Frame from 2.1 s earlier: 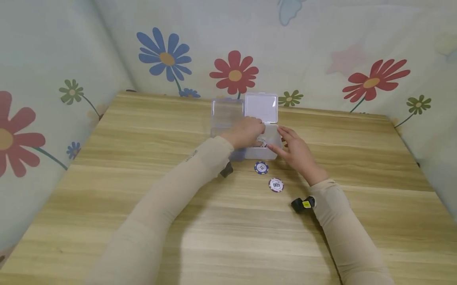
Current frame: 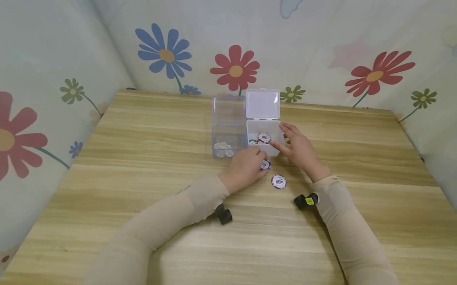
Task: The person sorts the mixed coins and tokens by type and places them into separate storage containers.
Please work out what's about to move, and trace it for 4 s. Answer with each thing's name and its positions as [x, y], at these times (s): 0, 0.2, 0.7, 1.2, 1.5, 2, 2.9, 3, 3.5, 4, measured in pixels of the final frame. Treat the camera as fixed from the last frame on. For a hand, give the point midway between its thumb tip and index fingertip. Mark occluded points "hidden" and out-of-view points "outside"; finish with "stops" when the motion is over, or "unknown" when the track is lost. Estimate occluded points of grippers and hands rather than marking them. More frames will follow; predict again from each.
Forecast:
blue-edged poker chip: [265, 165] [265, 165] [266, 165] [266, 165] [266, 168] [266, 169] [269, 169] [269, 169] [267, 155] [262, 136]
left hand: [260, 164] [259, 164] [259, 165] [258, 166] [259, 167] [260, 170] [264, 170] [265, 170] [264, 154] [258, 138]

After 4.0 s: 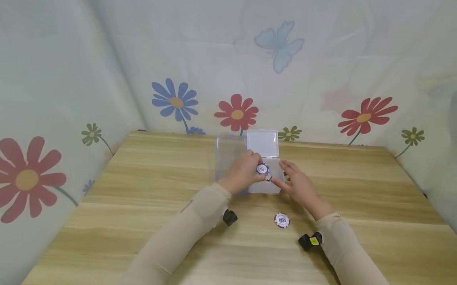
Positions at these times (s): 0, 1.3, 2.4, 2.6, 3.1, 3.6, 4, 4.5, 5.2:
purple-edged 500 poker chip: [282, 220] [282, 220] [282, 220] [282, 220] [281, 216] [280, 215] [281, 216] [281, 215] [280, 206]
left hand: [259, 171] [258, 170] [267, 183] [271, 197] [276, 213] [275, 215] [275, 215] [274, 215] [274, 205]

